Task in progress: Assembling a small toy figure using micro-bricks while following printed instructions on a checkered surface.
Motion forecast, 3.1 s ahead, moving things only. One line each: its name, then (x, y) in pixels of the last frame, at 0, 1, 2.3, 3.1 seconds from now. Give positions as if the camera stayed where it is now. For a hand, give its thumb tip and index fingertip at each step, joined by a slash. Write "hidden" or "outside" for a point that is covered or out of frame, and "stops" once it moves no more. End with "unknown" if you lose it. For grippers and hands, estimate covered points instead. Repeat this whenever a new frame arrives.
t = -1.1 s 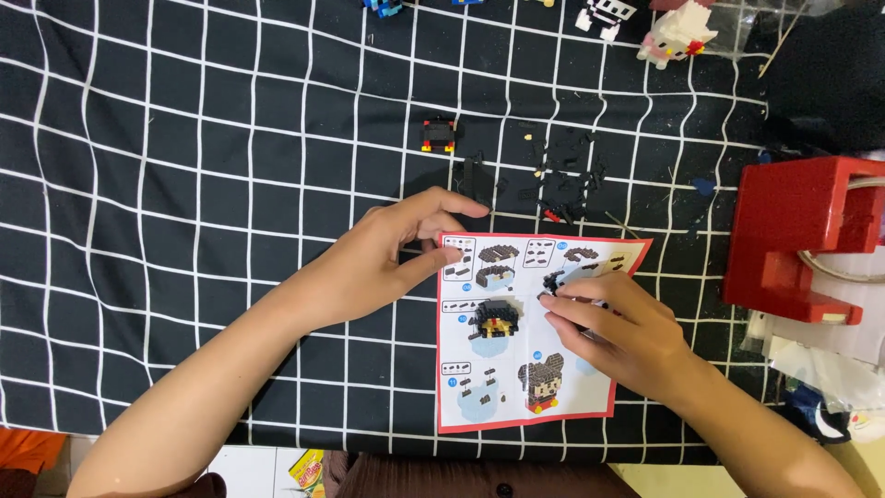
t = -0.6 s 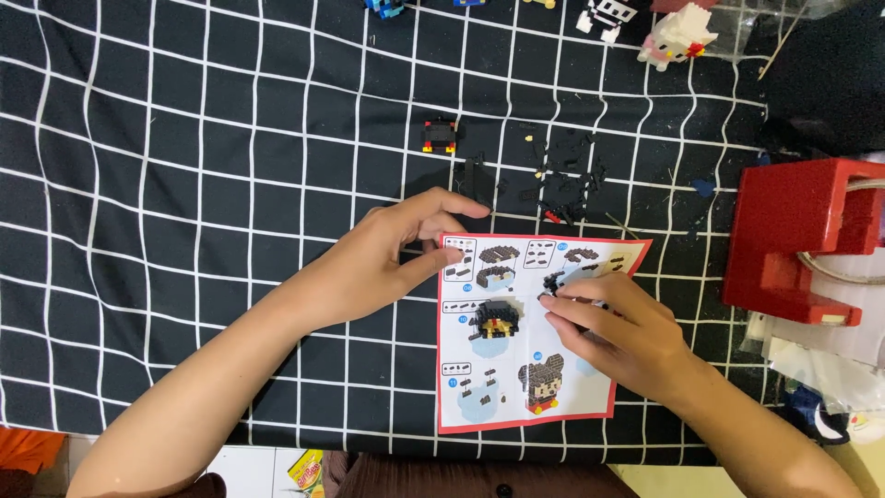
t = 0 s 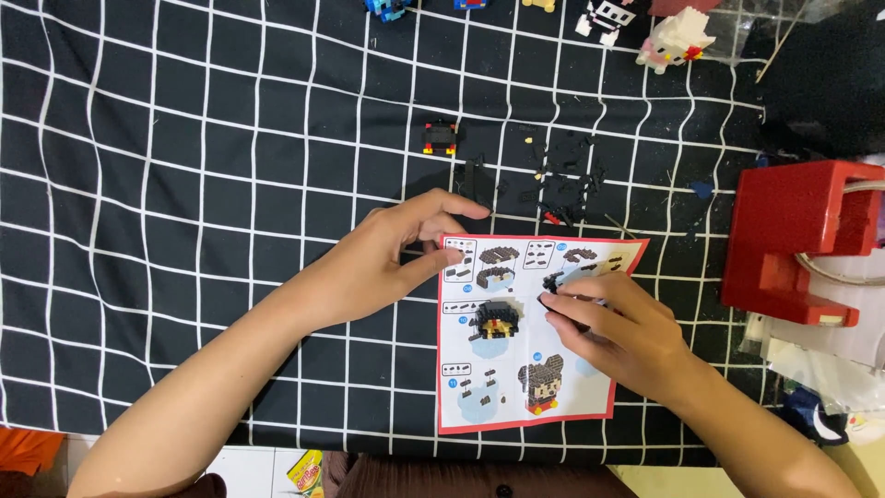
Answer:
small black micro-brick assembly: (552, 288) (547, 291) (544, 296) (547, 306)
left hand: (461, 253)/(487, 220) (497, 338)/(491, 296) (489, 343)/(491, 304) (502, 355)/(476, 330)
right hand: (552, 314)/(548, 300) (562, 312)/(552, 283) (562, 312)/(549, 279) (560, 303)/(554, 297)

